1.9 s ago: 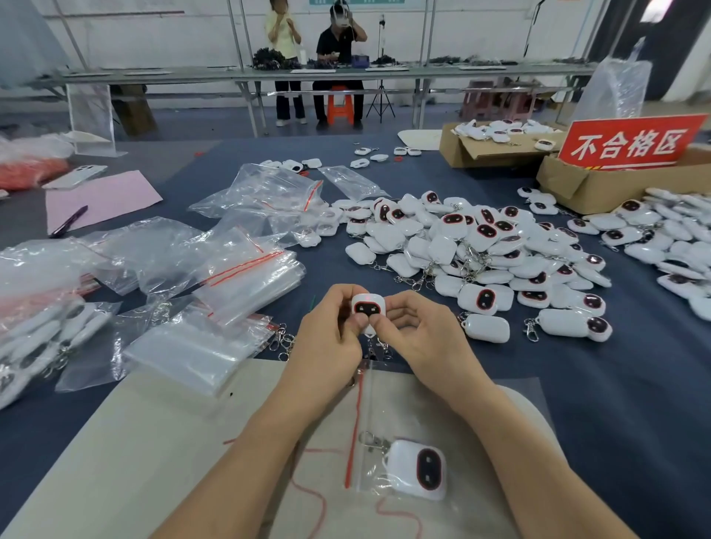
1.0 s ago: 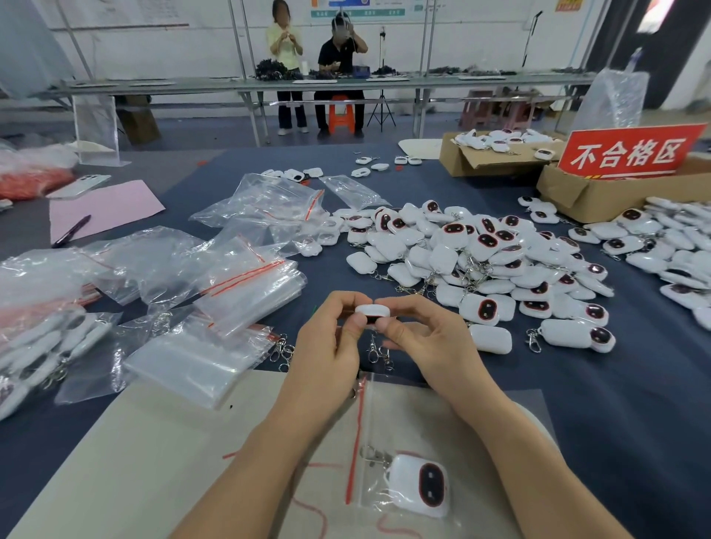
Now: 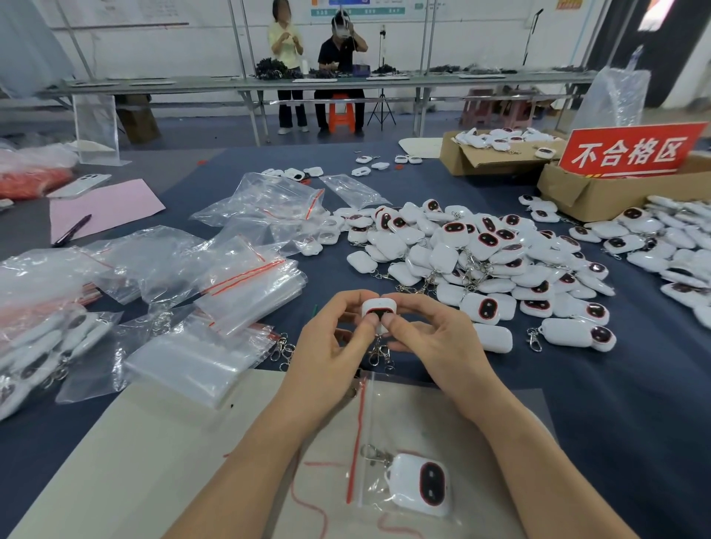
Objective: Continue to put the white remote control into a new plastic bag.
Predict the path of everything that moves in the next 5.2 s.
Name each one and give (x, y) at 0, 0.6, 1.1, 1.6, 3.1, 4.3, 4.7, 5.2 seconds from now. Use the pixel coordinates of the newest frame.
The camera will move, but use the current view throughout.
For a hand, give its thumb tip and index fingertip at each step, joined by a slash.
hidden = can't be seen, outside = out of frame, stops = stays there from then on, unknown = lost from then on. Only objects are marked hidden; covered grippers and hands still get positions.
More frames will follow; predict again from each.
left hand: (373, 316)/(381, 301) (374, 314)/(383, 300) (371, 312)/(378, 299) (374, 312)/(382, 299) (384, 325)/(383, 316) (356, 317)/(379, 298) (374, 316)/(381, 302) (370, 328)/(382, 312)
right hand: (384, 318)/(379, 300) (383, 315)/(377, 296) (382, 318)/(376, 297) (385, 318)/(377, 297) (380, 318)/(374, 312) (386, 309)/(374, 300) (388, 321)/(384, 300) (391, 324)/(386, 314)

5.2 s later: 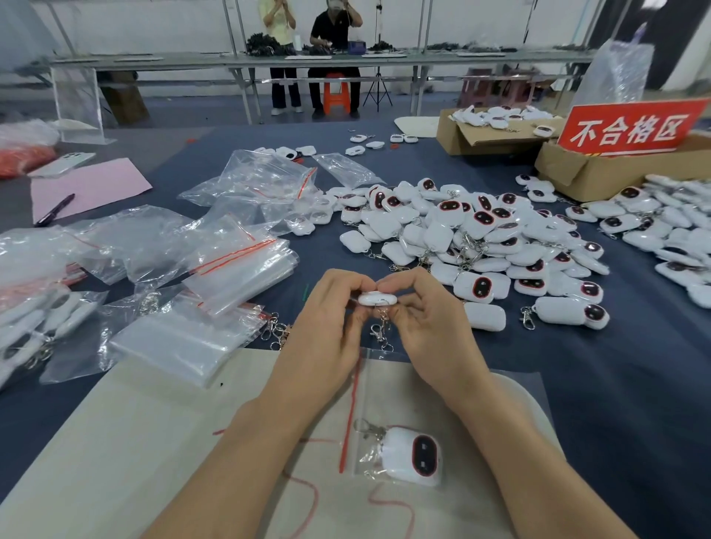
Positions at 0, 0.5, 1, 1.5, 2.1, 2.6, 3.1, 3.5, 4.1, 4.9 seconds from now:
left hand: (362, 306)/(375, 289) (349, 304)/(369, 285) (349, 286)/(363, 274) (368, 296)/(375, 279) (366, 292)/(374, 278) (373, 301)/(370, 287) (354, 286)/(369, 282) (359, 288)/(367, 277) (368, 306)/(367, 302) (368, 309)/(367, 297)
right hand: (383, 302)/(378, 292) (391, 305)/(380, 287) (386, 303)/(374, 284) (387, 293)/(376, 279) (380, 293)/(377, 265) (379, 296)/(373, 272) (386, 295)/(374, 284) (387, 290)/(382, 272) (382, 306)/(368, 274) (378, 308)/(366, 278)

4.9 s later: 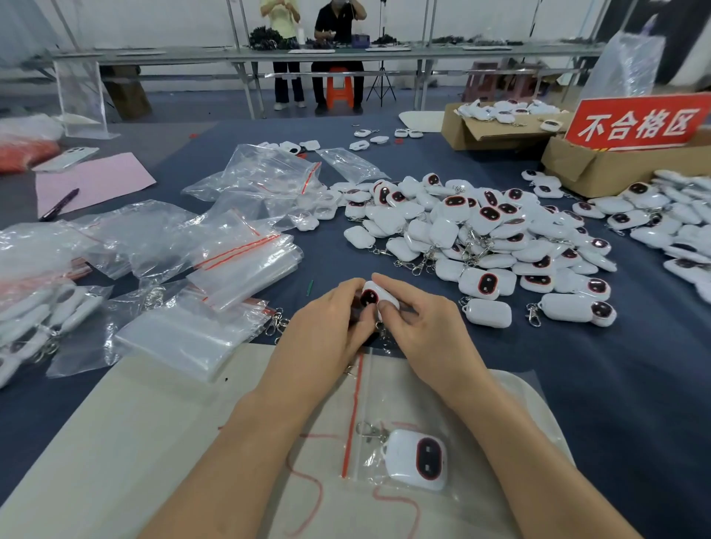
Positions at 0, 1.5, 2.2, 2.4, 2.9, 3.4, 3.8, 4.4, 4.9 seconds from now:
white key fob remote: (442, 231) (440, 238) (434, 247) (401, 255) (407, 278) (395, 280) (390, 283) (391, 287) (398, 285)
left hand: (373, 305)/(371, 293) (434, 251)/(433, 225) (431, 241)/(422, 270) (395, 252)/(394, 285) (380, 277)/(393, 262) (393, 277)/(391, 287) (379, 276)/(387, 291) (387, 279)/(389, 295) (391, 282)/(404, 278)
right hand: (383, 304)/(370, 274) (449, 266)/(452, 250) (443, 260)/(449, 238) (417, 264)/(411, 250) (424, 266)/(416, 252) (398, 275)/(387, 261) (397, 275)/(387, 257) (398, 280)/(385, 265) (401, 280)/(393, 264)

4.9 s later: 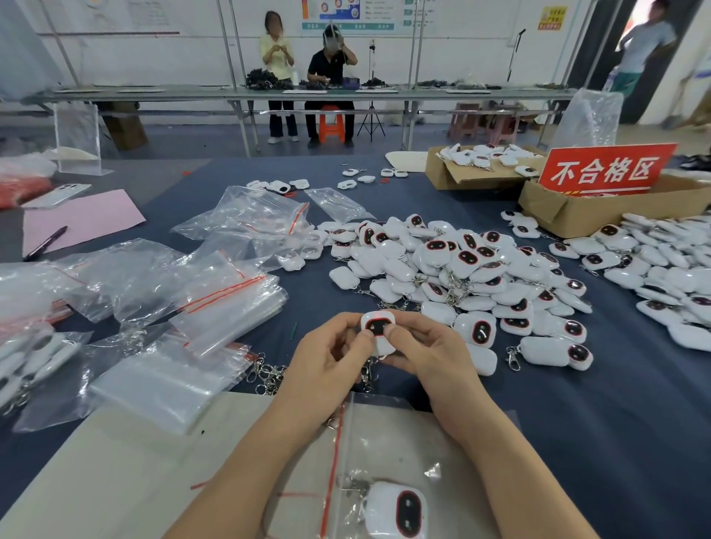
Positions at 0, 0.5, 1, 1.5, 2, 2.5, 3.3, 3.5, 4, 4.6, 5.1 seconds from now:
white key fob remote: (379, 331) (370, 326) (371, 324) (379, 323) (359, 328) (357, 313) (339, 310) (329, 308) (280, 382) (328, 439) (395, 449)
clear zip bag with remotes: (412, 471) (412, 471) (412, 471) (412, 471) (412, 471) (412, 471) (412, 471) (412, 471) (414, 481) (425, 488) (419, 475)
left hand: (372, 329)/(384, 325) (370, 336)/(378, 321) (371, 334)/(377, 316) (373, 336)/(375, 325) (363, 334)/(361, 322) (368, 321)/(359, 289) (338, 306)/(336, 287) (331, 313)/(320, 291) (268, 384)/(282, 361) (304, 435)/(317, 431) (321, 425)/(350, 422)
right hand: (382, 326)/(374, 311) (375, 326)/(369, 305) (375, 326)/(370, 304) (379, 328)/(374, 301) (372, 334)/(368, 310) (377, 327)/(364, 319) (391, 324)/(379, 308) (385, 325)/(372, 307) (349, 399)/(317, 420) (364, 404)/(348, 427) (353, 400)/(331, 419)

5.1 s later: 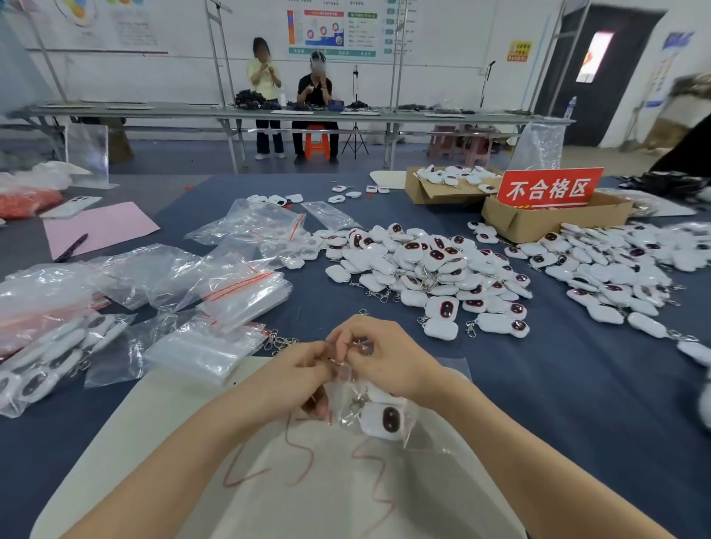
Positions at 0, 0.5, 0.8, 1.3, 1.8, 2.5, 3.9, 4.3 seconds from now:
white key fob remote: (441, 308) (434, 306) (429, 305) (368, 319) (351, 312) (346, 307) stops
left hand: (327, 370)/(348, 367) (295, 305)/(309, 292) (299, 308)/(315, 294) (364, 317)/(367, 288) (359, 321)/(353, 314) (344, 306)/(348, 305) (349, 312)/(350, 296) (344, 312)/(346, 299)
right hand: (350, 352)/(336, 358) (419, 303)/(422, 283) (420, 299)/(415, 282) (364, 287)/(347, 305) (359, 298)/(344, 301) (350, 308)/(344, 292) (355, 303)/(349, 290) (353, 314)/(348, 300)

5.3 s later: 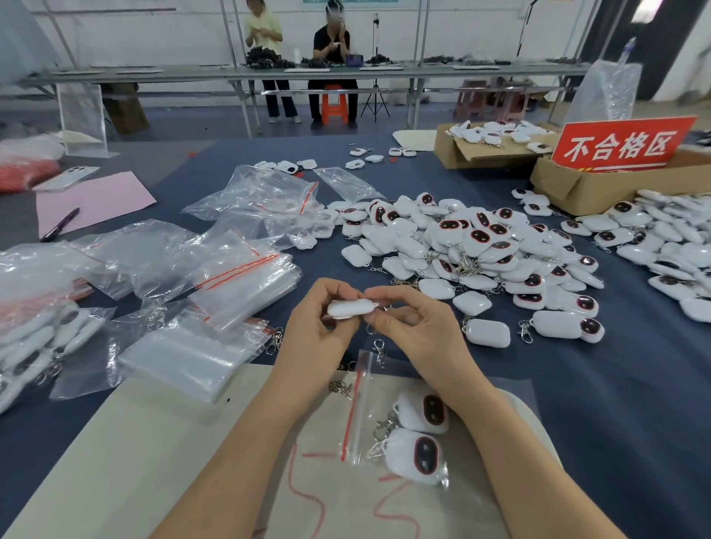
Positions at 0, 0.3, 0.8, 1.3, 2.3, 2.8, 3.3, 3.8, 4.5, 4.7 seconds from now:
white key fob remote: (351, 308) (361, 290) (338, 283) (294, 299) (350, 398) (372, 383) (392, 369) stops
white key fob remote: hidden hidden hidden hidden hidden hidden hidden (470, 287) (372, 302) (372, 300)
clear zip bag with remotes: (428, 425) (428, 425) (428, 425) (439, 426) (438, 431) (430, 416) (401, 405) stops
left hand: (362, 313)/(359, 302) (369, 301)/(378, 291) (348, 289)/(357, 284) (308, 309)/(303, 322) (347, 400)/(313, 431) (342, 405)/(370, 410) (284, 355)/(320, 343) (315, 304)/(334, 281) (367, 295)/(373, 289) (367, 298)/(369, 293)
right hand: (366, 312)/(365, 292) (384, 290)/(369, 284) (395, 286)/(376, 281) (377, 349)/(343, 372) (388, 359)/(368, 376) (371, 356)/(345, 376) (427, 291)/(397, 280) (446, 302)/(450, 278) (375, 294)/(375, 280) (376, 302)/(366, 285)

